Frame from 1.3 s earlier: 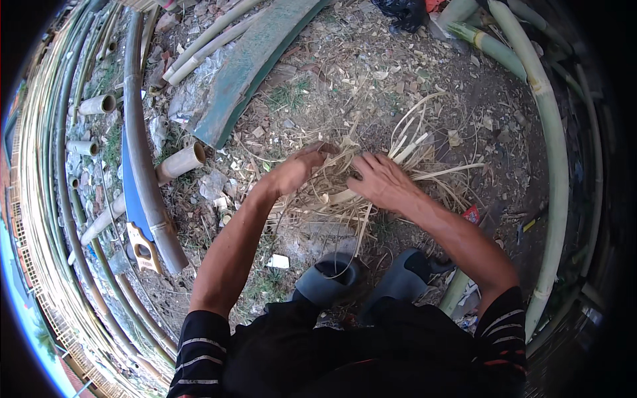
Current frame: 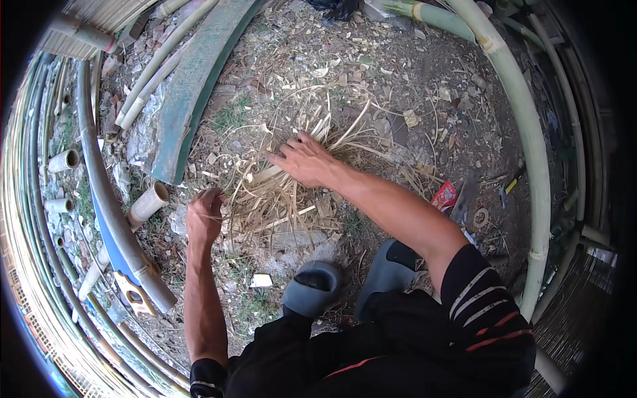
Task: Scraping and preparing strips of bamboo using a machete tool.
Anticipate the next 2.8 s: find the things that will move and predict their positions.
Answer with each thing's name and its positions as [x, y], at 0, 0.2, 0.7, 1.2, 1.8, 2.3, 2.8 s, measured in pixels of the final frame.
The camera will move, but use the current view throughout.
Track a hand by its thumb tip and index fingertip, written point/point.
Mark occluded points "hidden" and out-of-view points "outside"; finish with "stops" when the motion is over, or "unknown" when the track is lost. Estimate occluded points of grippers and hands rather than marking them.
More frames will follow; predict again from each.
bundle of bamboo shavings: [289, 179] [291, 184] [291, 96] [273, 170] [212, 180] [197, 190] [199, 192]
thin curved bamboo strip: hidden hidden hidden [399, 163] [399, 163] [423, 164] [398, 152]
left hand: [218, 196]/[217, 190] [168, 190]/[169, 181] [192, 171]/[208, 154] [279, 214]/[273, 179] [221, 184]/[232, 180] [209, 188]/[219, 182] [215, 188]/[222, 187]
right hand: [301, 165]/[273, 156] [325, 175]/[300, 163] [284, 141]/[307, 115] [268, 193]/[265, 199] [408, 202]/[425, 163] [409, 194]/[400, 176] [372, 191]/[371, 143]

